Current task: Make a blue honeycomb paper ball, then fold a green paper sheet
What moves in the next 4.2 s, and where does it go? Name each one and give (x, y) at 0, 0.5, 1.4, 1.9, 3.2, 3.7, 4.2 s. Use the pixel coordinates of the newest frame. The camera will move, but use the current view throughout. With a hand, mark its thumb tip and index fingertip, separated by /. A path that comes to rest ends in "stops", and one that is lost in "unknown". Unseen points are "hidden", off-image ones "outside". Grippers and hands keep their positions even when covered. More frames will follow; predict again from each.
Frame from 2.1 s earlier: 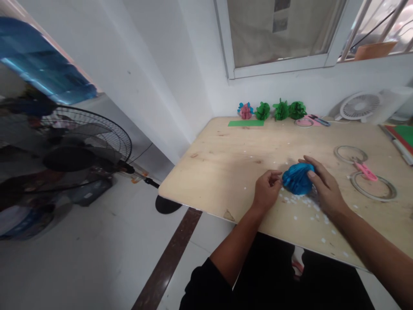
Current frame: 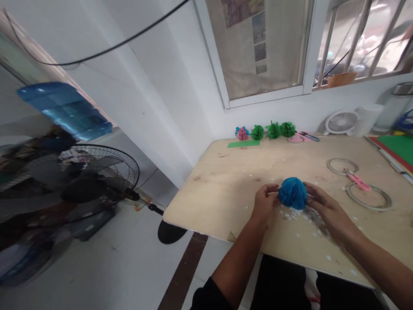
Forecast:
blue honeycomb paper ball: (292, 193) (284, 183) (280, 185) (285, 186) (289, 186) (288, 183) (275, 181)
left hand: (280, 195)/(279, 187) (278, 198)/(272, 185) (264, 198)/(260, 185) (277, 200)/(276, 184) (304, 194)/(285, 170) (297, 183)/(291, 170) (269, 168)/(265, 167)
right hand: (302, 197)/(300, 184) (294, 187)/(285, 173) (296, 189)/(294, 178) (298, 192)/(294, 180) (297, 193)/(294, 182) stops

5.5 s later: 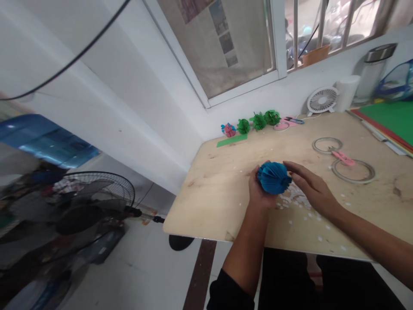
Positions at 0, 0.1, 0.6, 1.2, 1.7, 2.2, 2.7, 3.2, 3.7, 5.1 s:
blue honeycomb paper ball: (274, 178) (274, 178) (274, 178) (257, 175) (257, 161) (257, 178) (257, 154) (249, 160) (265, 168) (268, 173)
left hand: (260, 165)/(270, 164) (260, 165)/(270, 164) (258, 161)/(267, 164) (266, 174)/(250, 161) (266, 159)/(254, 148) (265, 181)/(254, 166) (265, 155)/(256, 143) (248, 152)/(237, 150) (269, 162)/(251, 152) (268, 186)/(252, 165)
right hand: (291, 175)/(282, 165) (290, 175)/(282, 163) (290, 173)/(282, 162) (295, 172)/(290, 164) (294, 172)/(288, 164) (293, 174)/(286, 166) (294, 172)/(288, 166) (294, 173)/(288, 166) (291, 176)/(287, 168) (288, 181)/(288, 170)

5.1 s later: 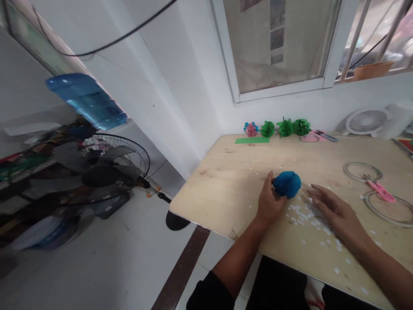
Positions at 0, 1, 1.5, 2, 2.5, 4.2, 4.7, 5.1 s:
blue honeycomb paper ball: (287, 184) (286, 186) (285, 184) (288, 184) (306, 174) hidden (328, 125) (323, 128)
left hand: (285, 198)/(271, 172) (281, 201)/(272, 177) (281, 200)/(272, 178) (281, 197)/(271, 178) (282, 190)/(277, 174) (297, 119)/(298, 122) stops
right hand: (310, 199)/(310, 187) (297, 195)/(298, 177) (286, 193)/(291, 169) (288, 189)/(288, 169) (305, 174)/(309, 162) unknown

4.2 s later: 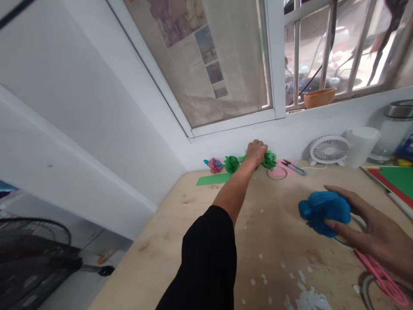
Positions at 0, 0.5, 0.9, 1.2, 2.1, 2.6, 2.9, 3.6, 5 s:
left hand: (262, 151)/(265, 154) (262, 151)/(266, 153) (264, 151)/(266, 152) (262, 151)/(265, 153) (267, 150)/(269, 151) (261, 153)/(268, 151) (267, 152)/(270, 150) (266, 151)/(264, 150) (274, 176)/(277, 171)

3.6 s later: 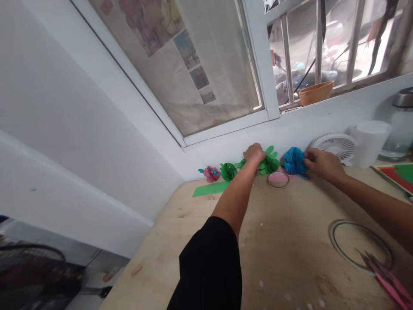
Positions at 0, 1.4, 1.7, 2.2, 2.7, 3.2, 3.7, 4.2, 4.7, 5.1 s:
blue honeycomb paper ball: (295, 161) (304, 164) (294, 194) (284, 245) (296, 280) (297, 288) (292, 292) (297, 296) (305, 297) (301, 296)
left hand: (264, 154)/(262, 153) (274, 183)/(277, 176) (277, 212)/(277, 197) (270, 265)/(268, 241) (274, 297)/(278, 267) (272, 296)/(272, 263) (261, 288)/(264, 263) (268, 297)/(274, 278) (278, 307)/(277, 270) (277, 307)/(279, 276)
right hand: (305, 161)/(303, 159) (318, 167)/(318, 167) (309, 196)/(310, 197) (300, 261)/(302, 260) outside/(320, 307) outside/(320, 295) outside/(324, 290) (332, 302)/(319, 280) (339, 294)/(322, 274) (336, 294)/(323, 277)

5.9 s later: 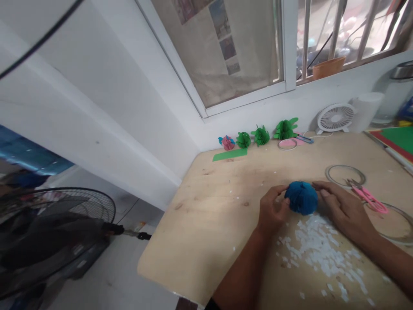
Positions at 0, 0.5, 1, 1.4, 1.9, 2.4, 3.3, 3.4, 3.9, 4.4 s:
green-topped stack of colored paper sheets: (399, 140) (399, 140) (399, 140) (399, 140) (399, 140) (399, 140) (399, 140) hidden outside hidden
left hand: (288, 200)/(290, 188) (301, 207)/(293, 184) (305, 211)/(298, 187) (304, 209)/(298, 187) (289, 200)/(285, 184) (277, 189)/(275, 179) (266, 197)/(262, 189) (266, 197)/(262, 190) (262, 199)/(259, 193) (263, 200)/(260, 194)
right hand: (320, 193)/(312, 186) (313, 205)/(307, 183) (309, 207)/(307, 183) (309, 207)/(306, 184) (313, 201)/(313, 178) (353, 181)/(340, 163) outside outside outside outside

